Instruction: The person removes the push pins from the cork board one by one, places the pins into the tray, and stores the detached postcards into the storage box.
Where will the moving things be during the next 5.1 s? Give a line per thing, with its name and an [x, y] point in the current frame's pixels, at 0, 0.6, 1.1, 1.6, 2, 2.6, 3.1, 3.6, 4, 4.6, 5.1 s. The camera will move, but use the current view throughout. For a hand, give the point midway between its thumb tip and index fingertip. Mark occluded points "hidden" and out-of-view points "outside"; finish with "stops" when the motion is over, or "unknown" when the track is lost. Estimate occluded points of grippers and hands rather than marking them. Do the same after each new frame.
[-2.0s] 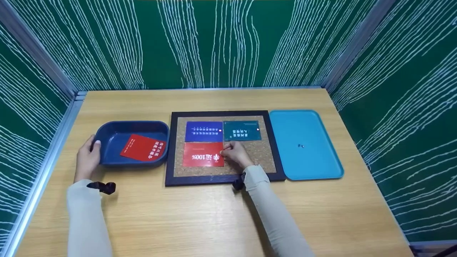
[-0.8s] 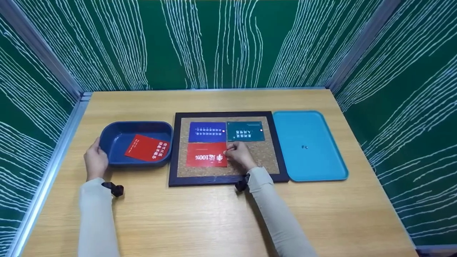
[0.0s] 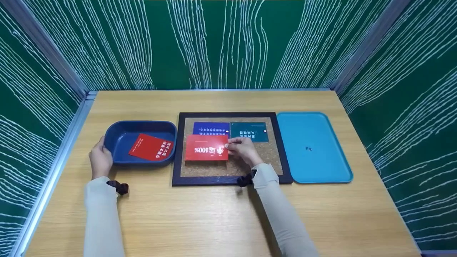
red postcard with 100% lettering: [207, 148] [198, 142] [188, 138] [176, 137] [167, 137] [156, 137] [150, 138] [148, 142] [148, 145] stops
right hand: [235, 144] [227, 138] [218, 133] [206, 132] [198, 132] [186, 133] [179, 135] [174, 139] [173, 141] stops

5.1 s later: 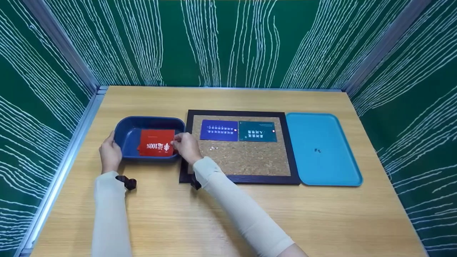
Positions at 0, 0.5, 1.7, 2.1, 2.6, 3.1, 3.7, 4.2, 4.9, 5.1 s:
left hand: [123, 134] [123, 134] [121, 133] [123, 130] [148, 118] [188, 115] [229, 119] [249, 123] [266, 127] unknown
right hand: [181, 139] [182, 138] [184, 138] [187, 136] [203, 132] [233, 128] [263, 128] [278, 128] [285, 127] [286, 127]

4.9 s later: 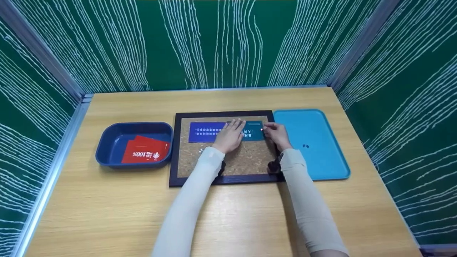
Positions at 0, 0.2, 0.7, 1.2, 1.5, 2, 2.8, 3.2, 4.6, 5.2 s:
white push pin: [261, 129] [261, 129] [261, 129] [262, 129] [261, 130] [262, 129] [262, 129] [262, 129] [265, 129] [274, 128]
right hand: [273, 125] [273, 125] [273, 126] [272, 127] [272, 128] [272, 129] [271, 129] [271, 129] [274, 129] [283, 128]

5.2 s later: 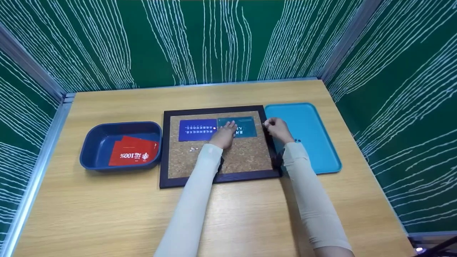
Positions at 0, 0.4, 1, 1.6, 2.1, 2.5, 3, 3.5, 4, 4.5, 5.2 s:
white push pin: [265, 124] [274, 124] [286, 126] [294, 132] stops
right hand: [274, 123] [283, 123] [296, 125] [304, 131] [307, 134] [307, 135] [309, 134] [307, 126] [300, 117] [288, 113] [272, 116]

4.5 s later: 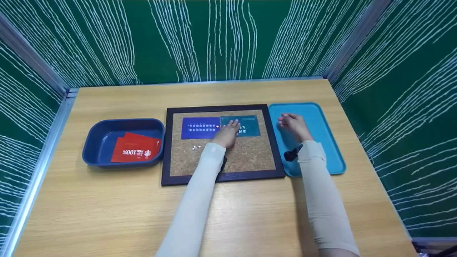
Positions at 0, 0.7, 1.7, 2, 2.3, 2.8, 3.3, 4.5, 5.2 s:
right hand: [292, 113] [276, 115] [272, 117] [270, 117] [269, 117] [268, 119] [267, 125] stops

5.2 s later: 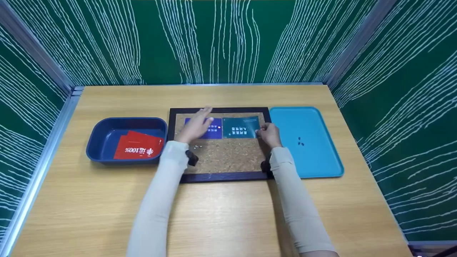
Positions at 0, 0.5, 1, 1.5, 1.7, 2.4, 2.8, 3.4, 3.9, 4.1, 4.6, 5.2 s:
dark green postcard: [241, 127] [241, 127] [241, 127] [241, 127] [241, 127] [241, 127] [241, 128] [241, 127] [242, 126] [241, 125] [239, 121] [225, 118]
left hand: [221, 111] [187, 106] [149, 109] [116, 116] [108, 120] [99, 130] [99, 133] stops
right hand: [267, 130] [267, 129] [267, 129] [268, 130] [267, 130] [267, 128] [267, 128] [267, 127] [268, 125] [269, 125] [266, 123] [253, 121]

